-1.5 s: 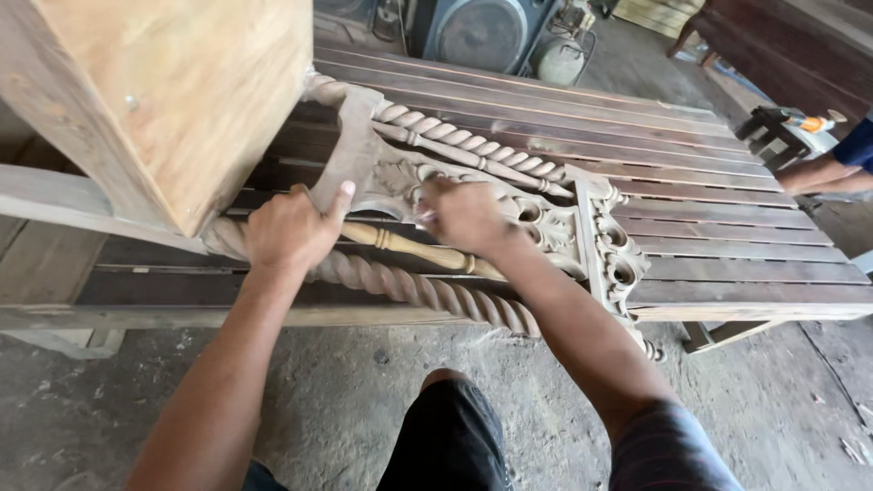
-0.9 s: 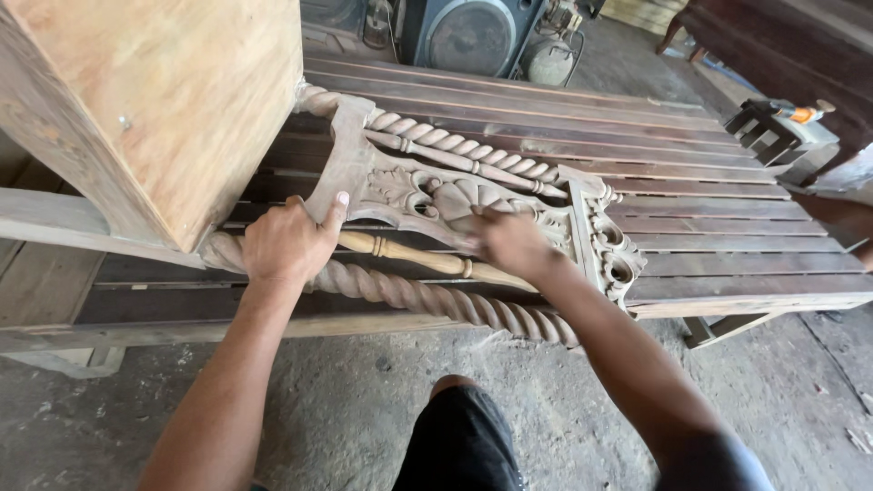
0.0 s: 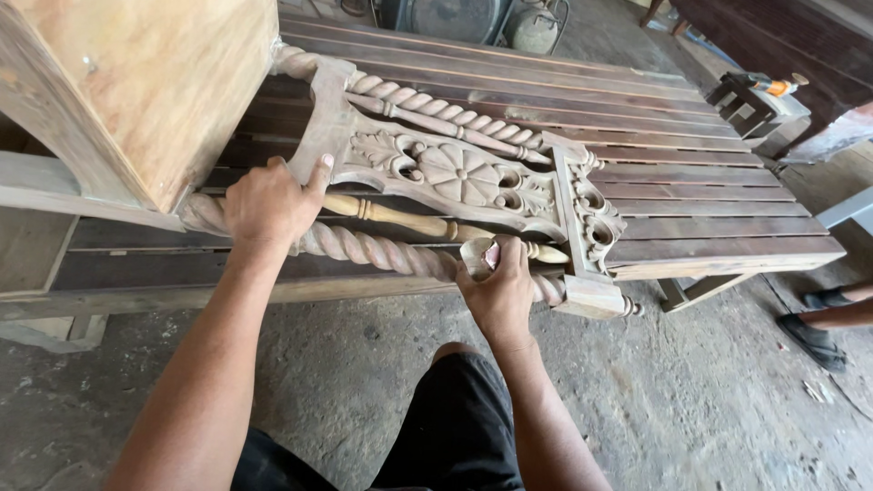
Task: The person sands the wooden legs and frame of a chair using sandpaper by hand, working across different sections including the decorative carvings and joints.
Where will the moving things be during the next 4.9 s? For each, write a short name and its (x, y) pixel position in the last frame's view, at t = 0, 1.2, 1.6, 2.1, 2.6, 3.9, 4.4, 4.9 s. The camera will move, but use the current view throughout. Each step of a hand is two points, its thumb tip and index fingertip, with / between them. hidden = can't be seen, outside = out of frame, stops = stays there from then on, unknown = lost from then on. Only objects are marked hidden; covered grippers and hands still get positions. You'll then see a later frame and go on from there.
folded piece of sandpaper: (480, 255) (447, 239) (446, 236) (429, 236) (413, 255) (386, 255) (352, 209) (344, 240)
left hand: (328, 163)/(287, 196) (338, 179)/(293, 209) (335, 172)/(289, 201) (336, 172)/(291, 204) (334, 167)/(288, 195) (323, 162)/(293, 187) (319, 161)/(289, 188) (317, 151)/(298, 192)
right hand: (450, 263)/(497, 248) (445, 242)/(455, 253) (443, 246)/(453, 248) (420, 241)/(425, 235) (401, 257)/(410, 250) (367, 249)/(379, 256) (351, 218)/(361, 226) (335, 234)/(347, 243)

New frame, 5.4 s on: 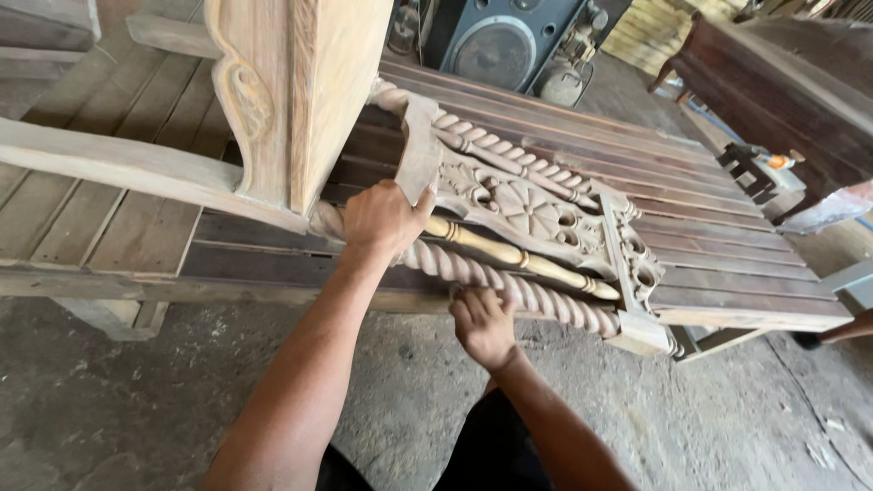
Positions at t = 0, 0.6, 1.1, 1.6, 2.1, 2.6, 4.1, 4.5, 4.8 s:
carved wooden chair: (417, 164) (422, 170) (446, 197) (446, 197) (453, 203) (434, 194) (486, 187) (470, 173) (467, 181)
folded piece of sandpaper: (464, 292) (432, 239) (568, 415) (554, 402) (581, 290) (632, 357) (688, 305) (679, 301) (676, 300)
left hand: (434, 189)/(398, 213) (425, 182)/(399, 221) (546, 484)/(537, 411) (538, 407)/(544, 360) (599, 302)/(598, 293) (633, 359)/(639, 346) (619, 383)/(592, 360) (608, 388)/(579, 364) (601, 390)/(570, 366)
right hand: (454, 297)/(454, 303) (418, 249)/(425, 245) (567, 417)/(569, 426) (566, 404)/(566, 416) (743, 377)/(719, 375) (684, 356)/(677, 366) (681, 315)/(694, 294) (673, 309)/(684, 291) (668, 306)/(683, 289)

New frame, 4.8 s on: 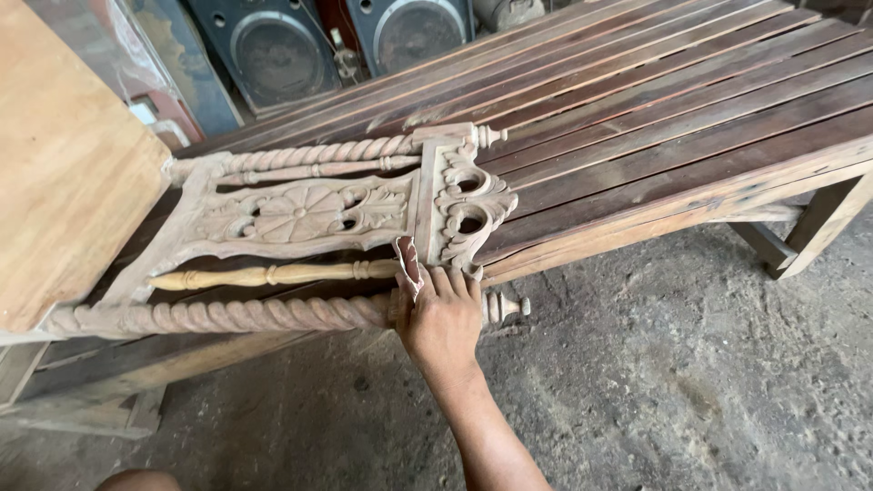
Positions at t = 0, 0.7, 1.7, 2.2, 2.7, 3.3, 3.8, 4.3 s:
carved wooden chair: (198, 221) (193, 234) (144, 251) (144, 251) (132, 254) (142, 256) (151, 258) (153, 263)
folded piece of sandpaper: (409, 265) (413, 264) (234, 369) (252, 398) (306, 282) (332, 295) (362, 284) (320, 299)
left hand: (343, 414)/(339, 386) (323, 442)/(317, 408) (218, 385)/(241, 356) (233, 401)/(247, 376) (248, 255)/(235, 221) (253, 264)/(245, 228) (260, 262)/(251, 227) (264, 265)/(256, 231)
right hand: (403, 277)/(411, 247) (404, 273)/(410, 238) (218, 414)/(268, 369) (266, 398)/(262, 397) (329, 283)/(298, 258) (335, 291)/(349, 283) (347, 292)/(345, 259) (335, 281)/(316, 277)

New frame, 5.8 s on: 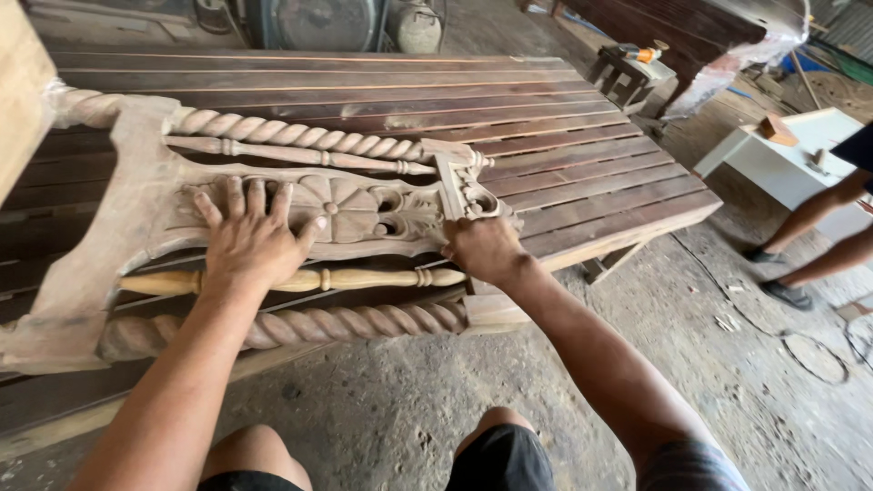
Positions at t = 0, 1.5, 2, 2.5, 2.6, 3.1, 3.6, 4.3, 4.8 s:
carved wooden chair: (177, 207) (324, 219) (343, 217) (348, 205) (343, 200) (295, 189) (274, 189) (262, 179) (249, 189)
folded piece of sandpaper: (452, 245) (525, 312) (531, 312) (468, 304) (486, 305) (517, 294) (523, 298) (456, 271) (427, 306)
left hand: (319, 219)/(285, 177) (515, 321)/(530, 295) (526, 323)/(541, 297) (459, 316)/(490, 319) (482, 317)/(515, 312) (501, 321)/(528, 300) (517, 320)/(547, 317) (459, 282)/(467, 275) (432, 325)/(428, 309)
right hand: (452, 246)/(460, 233) (553, 302)/(551, 291) (555, 296)/(540, 292) (562, 286)/(544, 291) (559, 283)/(542, 291) (554, 284)/(538, 292) (552, 285)/(536, 291) stops

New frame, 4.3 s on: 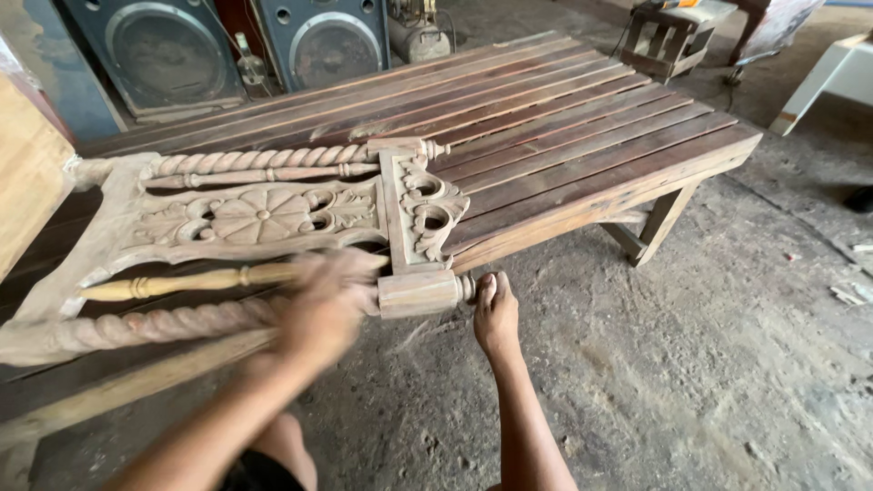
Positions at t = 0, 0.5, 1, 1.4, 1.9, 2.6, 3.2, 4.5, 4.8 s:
carved wooden chair: (150, 225) (141, 235) (110, 229) (110, 229) (137, 241) (86, 225) outside outside outside
folded piece of sandpaper: (352, 280) (344, 319) (364, 352) (490, 315) (418, 298) (430, 251) (396, 254) outside outside
left hand: (355, 290)/(367, 282) (346, 338)/(350, 321) (339, 327)/(360, 345) (290, 356)/(268, 301) (241, 355)/(230, 323) (252, 332)/(237, 326) (126, 351)/(140, 322) (21, 34)/(14, 39) (44, 16)/(35, 23)
right hand: (490, 276)/(482, 286) (482, 283)/(481, 284) (366, 372)/(366, 314) (489, 325)/(493, 296) (408, 303)/(390, 282) (417, 258)/(425, 250) (373, 271)/(373, 240) outside outside

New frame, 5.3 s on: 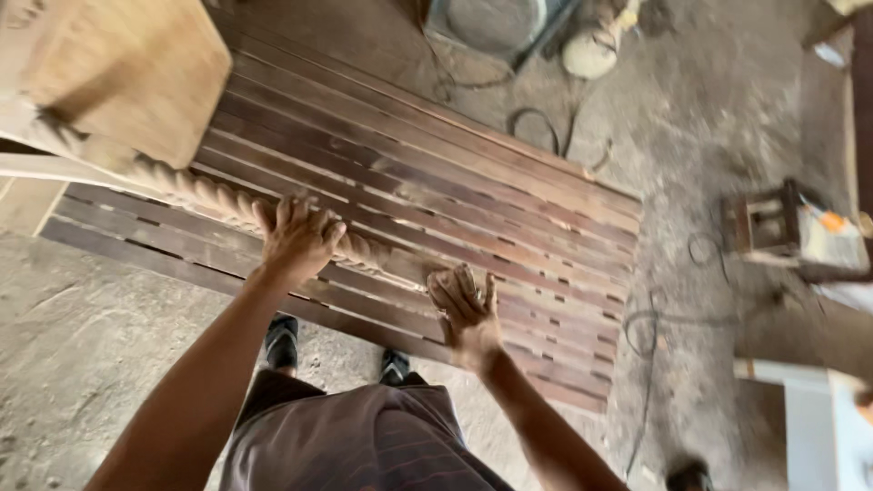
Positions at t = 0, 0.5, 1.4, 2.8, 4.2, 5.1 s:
carved wooden chair: (191, 170) (171, 151) (192, 175) (175, 139) (167, 176) (181, 157)
folded piece of sandpaper: (457, 284) (420, 248) (423, 257) (414, 226) (423, 275) (440, 266)
left hand: (343, 223)/(332, 208) (341, 218)/(337, 201) (352, 224)/(334, 212) (343, 206)/(334, 183) (257, 233)/(283, 195) (252, 197)/(267, 177)
right hand: (432, 299)/(422, 279) (403, 262)/(389, 254) (412, 292)/(389, 266) (398, 254)/(383, 230) (393, 286)/(416, 264) (420, 258)/(441, 245)

